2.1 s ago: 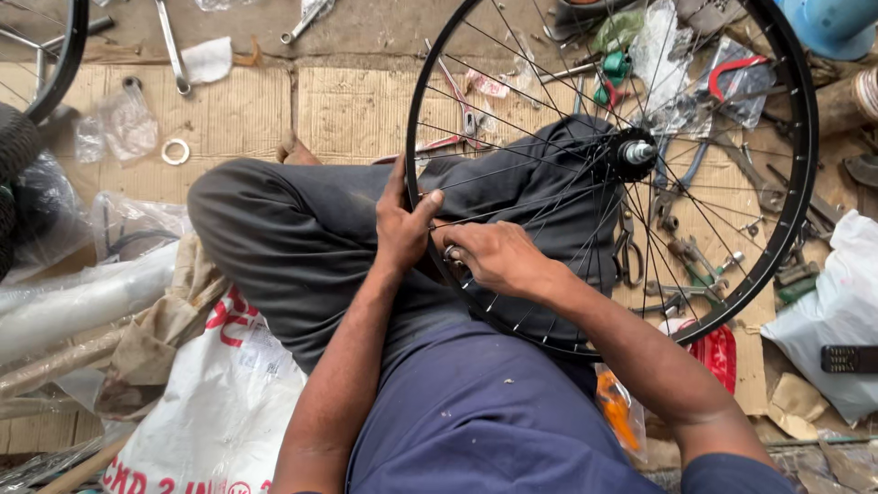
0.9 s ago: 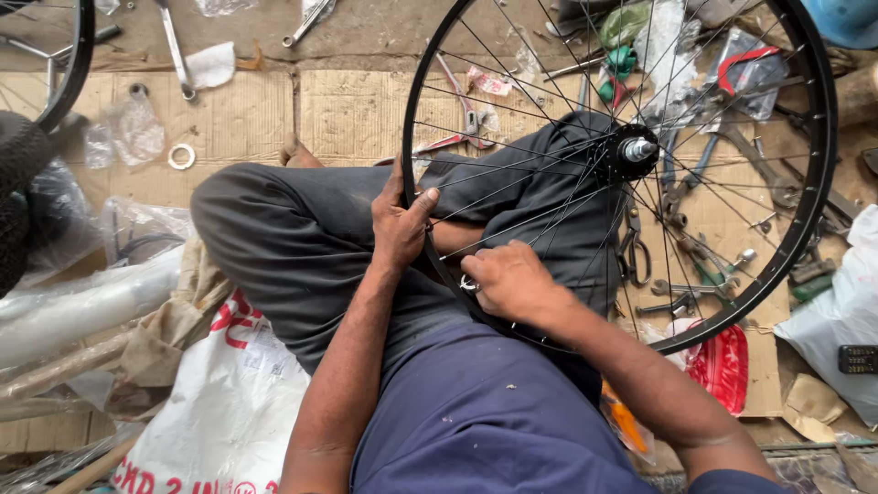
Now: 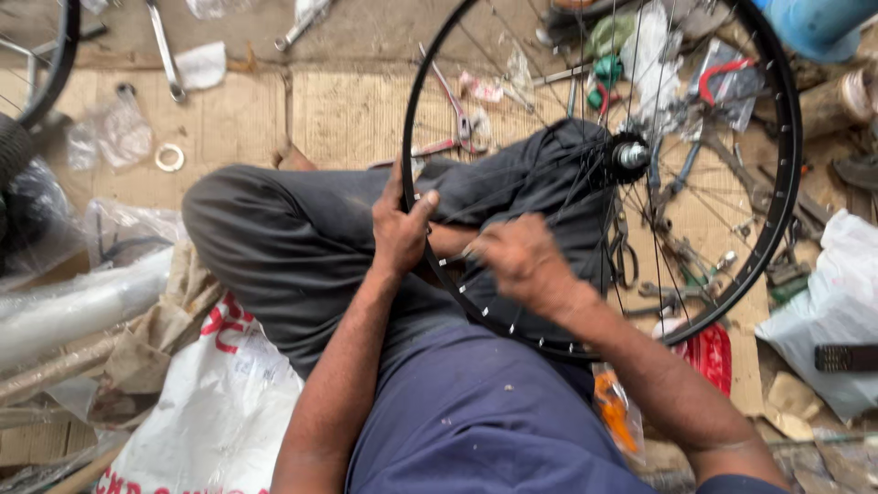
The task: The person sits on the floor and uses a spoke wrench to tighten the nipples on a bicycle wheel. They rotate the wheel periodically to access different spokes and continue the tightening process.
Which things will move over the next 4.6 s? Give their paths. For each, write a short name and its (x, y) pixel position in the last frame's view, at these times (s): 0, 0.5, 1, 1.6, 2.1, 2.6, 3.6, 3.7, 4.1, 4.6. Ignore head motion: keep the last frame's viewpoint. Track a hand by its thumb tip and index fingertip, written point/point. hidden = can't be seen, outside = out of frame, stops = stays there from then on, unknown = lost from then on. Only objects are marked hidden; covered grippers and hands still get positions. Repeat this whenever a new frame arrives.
round silver spoke wrench: (471, 251) (463, 276) (466, 282) (467, 283) (468, 283) (468, 284) (460, 282) stops
right hand: (490, 257)/(477, 250) (475, 270)/(468, 264) (480, 277)/(474, 272) (484, 288)/(465, 266) (481, 291)/(466, 266) (485, 290)/(466, 268) (471, 277)/(460, 263) (476, 284)/(460, 271) (476, 292)/(454, 268) (476, 299)/(475, 291)

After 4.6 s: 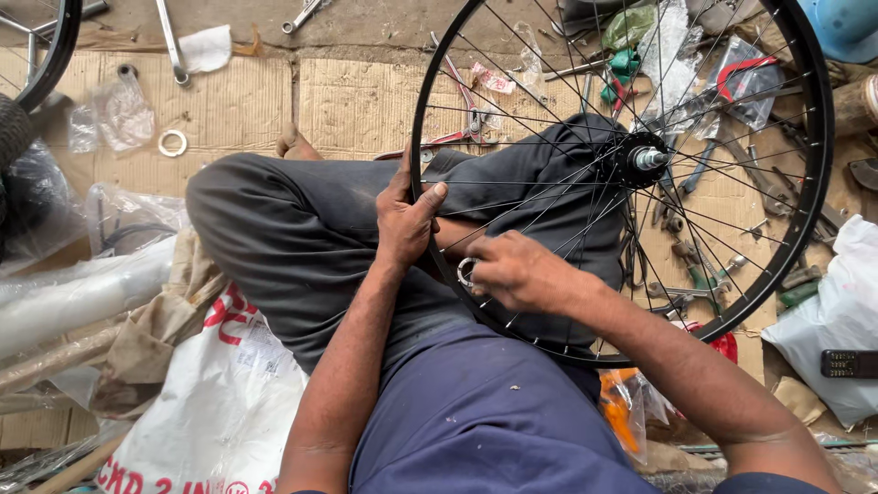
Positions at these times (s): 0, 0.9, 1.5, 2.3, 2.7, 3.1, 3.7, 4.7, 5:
round silver spoke wrench: (469, 272) (471, 270) (474, 272) (468, 273) (470, 230) (471, 269) (472, 276) stops
right hand: (483, 291)/(482, 282) (483, 287)/(482, 278) (486, 291)/(483, 276) (480, 291)/(465, 267) (495, 248)/(473, 231) (482, 281)/(472, 273) (483, 269)/(476, 263) (490, 271)/(478, 264) (496, 292)/(493, 277)

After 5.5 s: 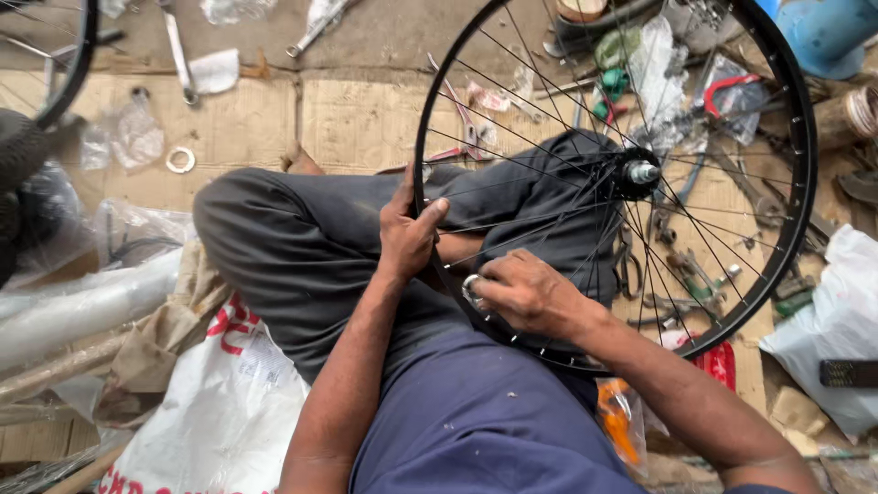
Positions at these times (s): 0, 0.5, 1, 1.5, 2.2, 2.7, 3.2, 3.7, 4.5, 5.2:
round silver spoke wrench: (473, 288) (472, 291) (474, 284) (459, 264) (465, 287) (464, 288) (472, 284) stops
left hand: (445, 203)/(418, 155) (443, 202)/(414, 154) (443, 199)/(416, 152) (443, 201)/(413, 156) (443, 201)/(414, 154) (440, 201)/(412, 154) (440, 200)/(413, 156) (442, 199)/(411, 152) (435, 189)/(405, 142) (443, 205)/(414, 157)
right hand: (486, 306)/(478, 289) (487, 308)/(482, 299) (482, 304)/(481, 291) (470, 281)/(463, 271) (477, 287)/(472, 272) (478, 288)/(474, 277) (487, 300)/(485, 289) (479, 275)/(471, 267) (483, 308)/(480, 296) (490, 279)/(475, 268)

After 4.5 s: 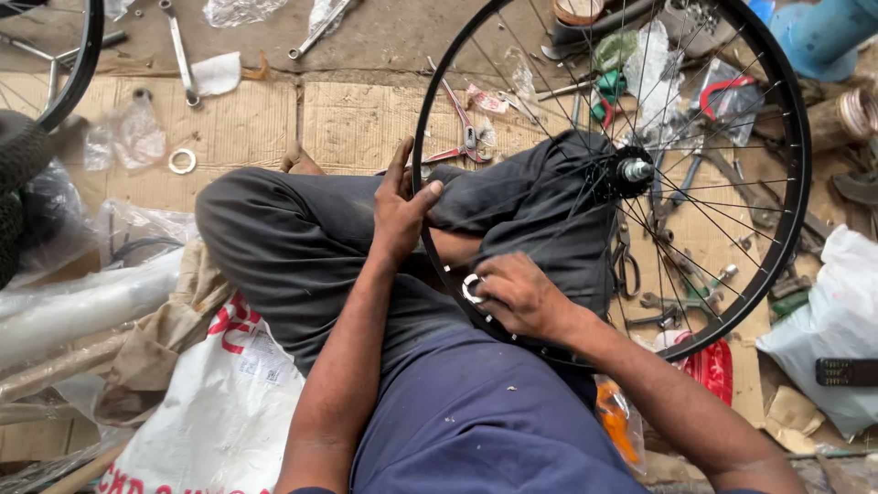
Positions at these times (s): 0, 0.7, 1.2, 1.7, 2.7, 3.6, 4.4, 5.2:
round silver spoke wrench: (473, 288) (474, 284) (471, 285) (474, 283) (474, 282) (471, 280) (474, 280) (479, 252)
left hand: (438, 186)/(409, 139) (446, 201)/(418, 153) (444, 199)/(418, 152) (445, 202)/(420, 158) (447, 203)/(420, 157) (445, 201)/(421, 156) (448, 201)/(419, 154) (445, 192)/(413, 146)
right hand: (484, 304)/(481, 292) (492, 276)/(476, 264) (490, 293)/(472, 273) (489, 273)/(478, 258) (490, 290)/(492, 276) (480, 300)/(476, 286) (486, 295)/(483, 286) (493, 269)/(484, 256)

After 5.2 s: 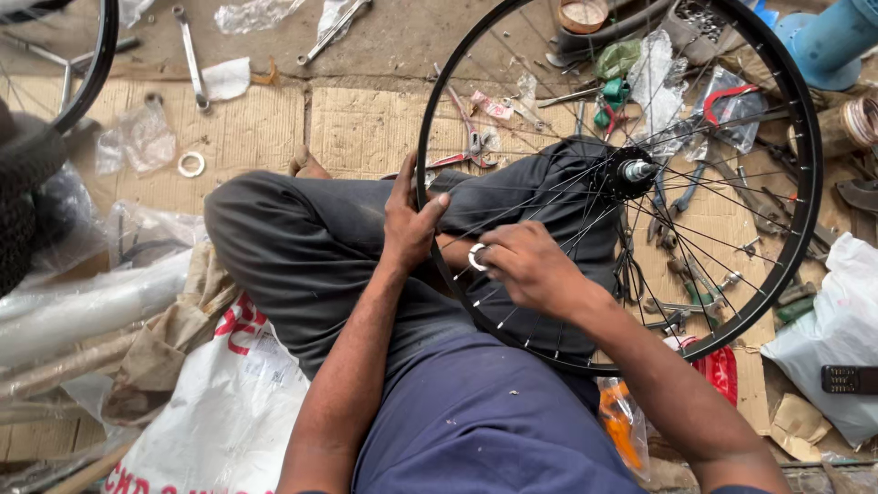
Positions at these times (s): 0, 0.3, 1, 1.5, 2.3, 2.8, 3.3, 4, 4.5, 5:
round silver spoke wrench: (480, 257) (462, 282) (465, 291) (464, 286) (458, 290) (466, 287) (463, 291) (473, 241) (469, 288) (470, 290)
right hand: (494, 273)/(485, 260) (468, 283)/(463, 273) (475, 277)/(465, 266) (480, 291)/(473, 275) (475, 292)/(471, 282) (475, 290)/(472, 273) (479, 287)/(470, 279) (497, 263)/(479, 248) (480, 279)/(468, 273) (483, 282)/(479, 280)

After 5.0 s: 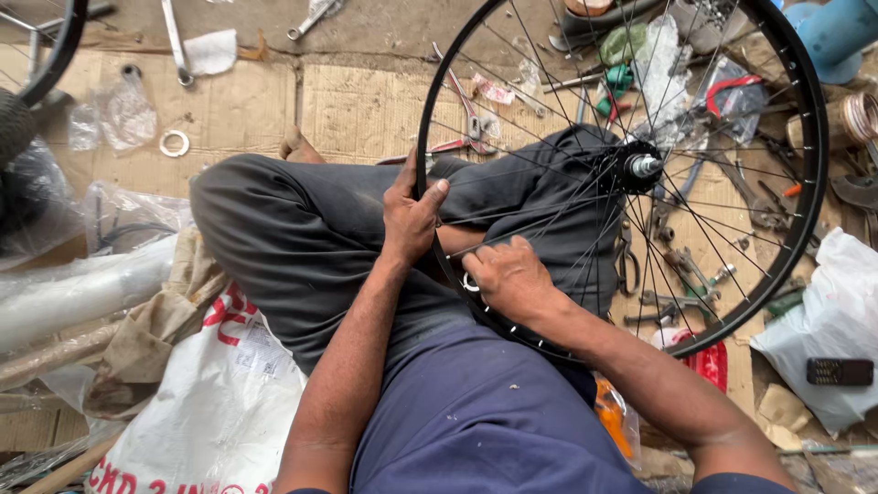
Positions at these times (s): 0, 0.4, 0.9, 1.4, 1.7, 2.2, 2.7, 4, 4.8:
right hand: (484, 273)/(480, 272) (482, 278)/(477, 271) (486, 300)/(474, 271) (491, 286)/(480, 264) (496, 293)/(490, 281) (487, 278)/(476, 267) (489, 297)/(484, 287) (486, 277)/(481, 269) (489, 302)/(489, 293)

